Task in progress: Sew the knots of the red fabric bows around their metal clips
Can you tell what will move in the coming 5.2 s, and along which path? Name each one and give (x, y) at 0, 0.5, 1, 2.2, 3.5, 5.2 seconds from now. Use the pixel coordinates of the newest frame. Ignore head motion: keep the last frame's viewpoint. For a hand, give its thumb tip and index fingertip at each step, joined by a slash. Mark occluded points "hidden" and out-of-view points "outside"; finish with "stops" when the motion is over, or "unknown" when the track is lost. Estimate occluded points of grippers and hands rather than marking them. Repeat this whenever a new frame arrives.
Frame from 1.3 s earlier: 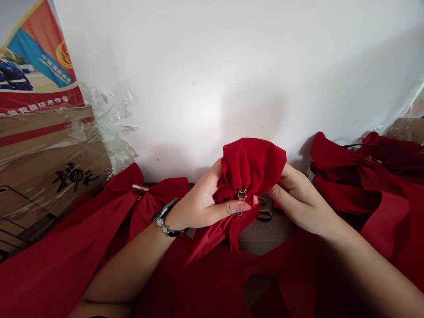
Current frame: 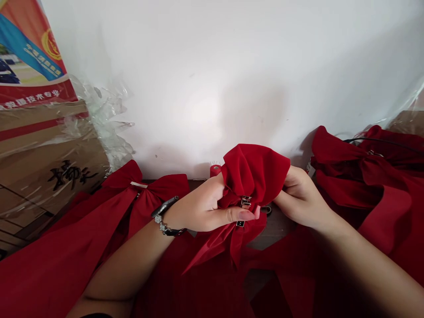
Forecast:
red fabric bow with metal clip: (246, 192) (247, 192) (246, 188) (245, 188) (240, 175) (227, 171)
left hand: (260, 220)/(255, 211) (259, 218)/(256, 214) (257, 211)/(251, 204) (256, 209)/(248, 202) (246, 190)/(239, 165) (243, 178)/(232, 167)
right hand: (251, 190)/(255, 202) (251, 190)/(253, 206) (254, 182)/(249, 194) (258, 181)/(260, 198) (249, 174)/(249, 180) unknown

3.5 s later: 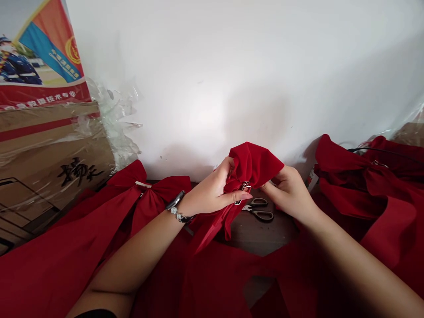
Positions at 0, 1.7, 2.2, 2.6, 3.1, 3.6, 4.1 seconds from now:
red fabric bow with metal clip: (245, 179) (233, 175) (233, 174) (239, 177) (241, 179) (240, 181) (241, 183)
sewing needle with red thread: hidden hidden hidden hidden (252, 192) (245, 191) (241, 194)
left hand: (251, 194)/(245, 169) (248, 182)/(237, 171) (248, 181)/(236, 173) (246, 174)/(249, 171) (236, 170)/(235, 178) (237, 173)/(234, 182) (239, 175)/(236, 180)

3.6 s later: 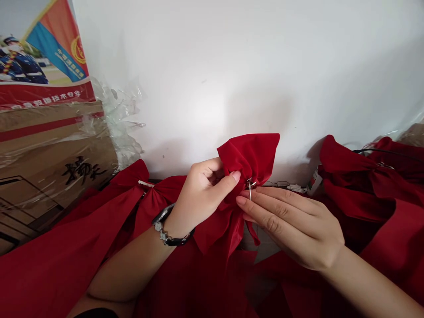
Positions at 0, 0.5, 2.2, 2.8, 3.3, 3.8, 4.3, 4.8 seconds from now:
red fabric bow with metal clip: (245, 181) (245, 183) (255, 184) (254, 183) (248, 185) (264, 185) (262, 177) (251, 182)
sewing needle with red thread: (250, 192) (245, 194) hidden (261, 188) (248, 188) (272, 185) (271, 176) (270, 183)
left hand: (242, 173)/(238, 182) (244, 175)/(240, 180) (251, 185)/(254, 170) (254, 180)/(248, 177) (242, 182)/(238, 181) (253, 191)/(263, 176) (262, 195)/(256, 166) (256, 194)/(249, 175)

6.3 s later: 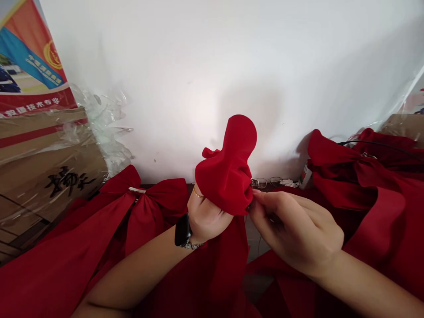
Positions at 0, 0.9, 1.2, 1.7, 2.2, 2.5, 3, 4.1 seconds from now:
red fabric bow with metal clip: (236, 189) (245, 185) (248, 186) (245, 182) (247, 191) stops
sewing needle with red thread: (251, 191) (249, 197) (247, 201) (253, 191) (249, 204) (254, 207) (257, 204) (255, 199)
left hand: (233, 189)/(236, 198) (238, 195)/(238, 185) (241, 197)/(240, 178) (241, 194)/(241, 177) (247, 202)/(247, 200) (247, 205)/(246, 200) (247, 207)/(240, 204) (242, 201)/(239, 196)
right hand: (255, 197)/(264, 221) (242, 206)/(255, 212) (239, 209)/(255, 209) (254, 201)/(254, 207) (253, 213)/(262, 235) (254, 219)/(262, 236) (260, 219)/(265, 238) (258, 208)/(266, 229)

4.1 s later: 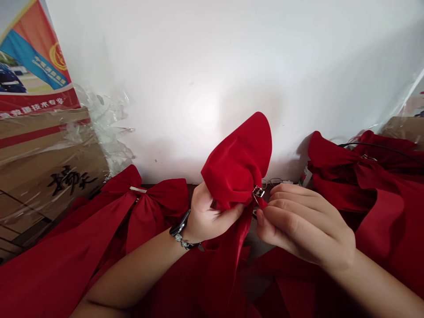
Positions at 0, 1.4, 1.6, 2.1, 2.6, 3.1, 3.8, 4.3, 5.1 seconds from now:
red fabric bow with metal clip: (246, 191) (241, 188) (240, 191) (240, 191) (238, 192) (238, 191) (236, 194) (242, 197) (244, 192)
left hand: (242, 201)/(239, 197) (237, 194)/(238, 195) (234, 196)/(240, 195) (234, 196)/(236, 200) (230, 192)/(236, 197) (233, 199)/(238, 192) (239, 212)/(236, 186) (243, 214)/(246, 204) (232, 205)/(229, 183)
right hand: (259, 208)/(266, 229) (253, 199)/(251, 200) (255, 199)/(251, 200) (253, 202)/(253, 207) (258, 208)/(260, 221) (256, 208)/(262, 224) (258, 209)/(263, 230) (266, 210)/(277, 245) (263, 210)/(267, 234)

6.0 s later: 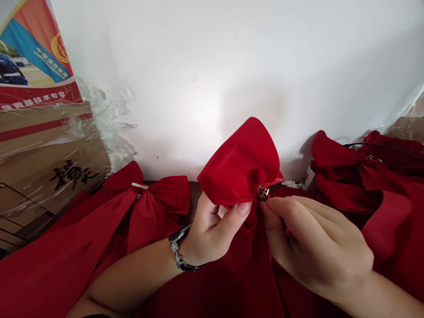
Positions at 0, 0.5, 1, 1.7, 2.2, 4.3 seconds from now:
red fabric bow with metal clip: (250, 183) (251, 178) (252, 178) (258, 190) (264, 198) (270, 210)
sewing needle with red thread: (261, 200) (259, 193) (257, 191) (261, 210) (256, 221) (258, 228)
right hand: (271, 205)/(268, 220) (250, 201)/(271, 200) (249, 211)/(282, 176) (271, 199)/(274, 184) (276, 196)/(280, 177) (270, 219)/(275, 231)

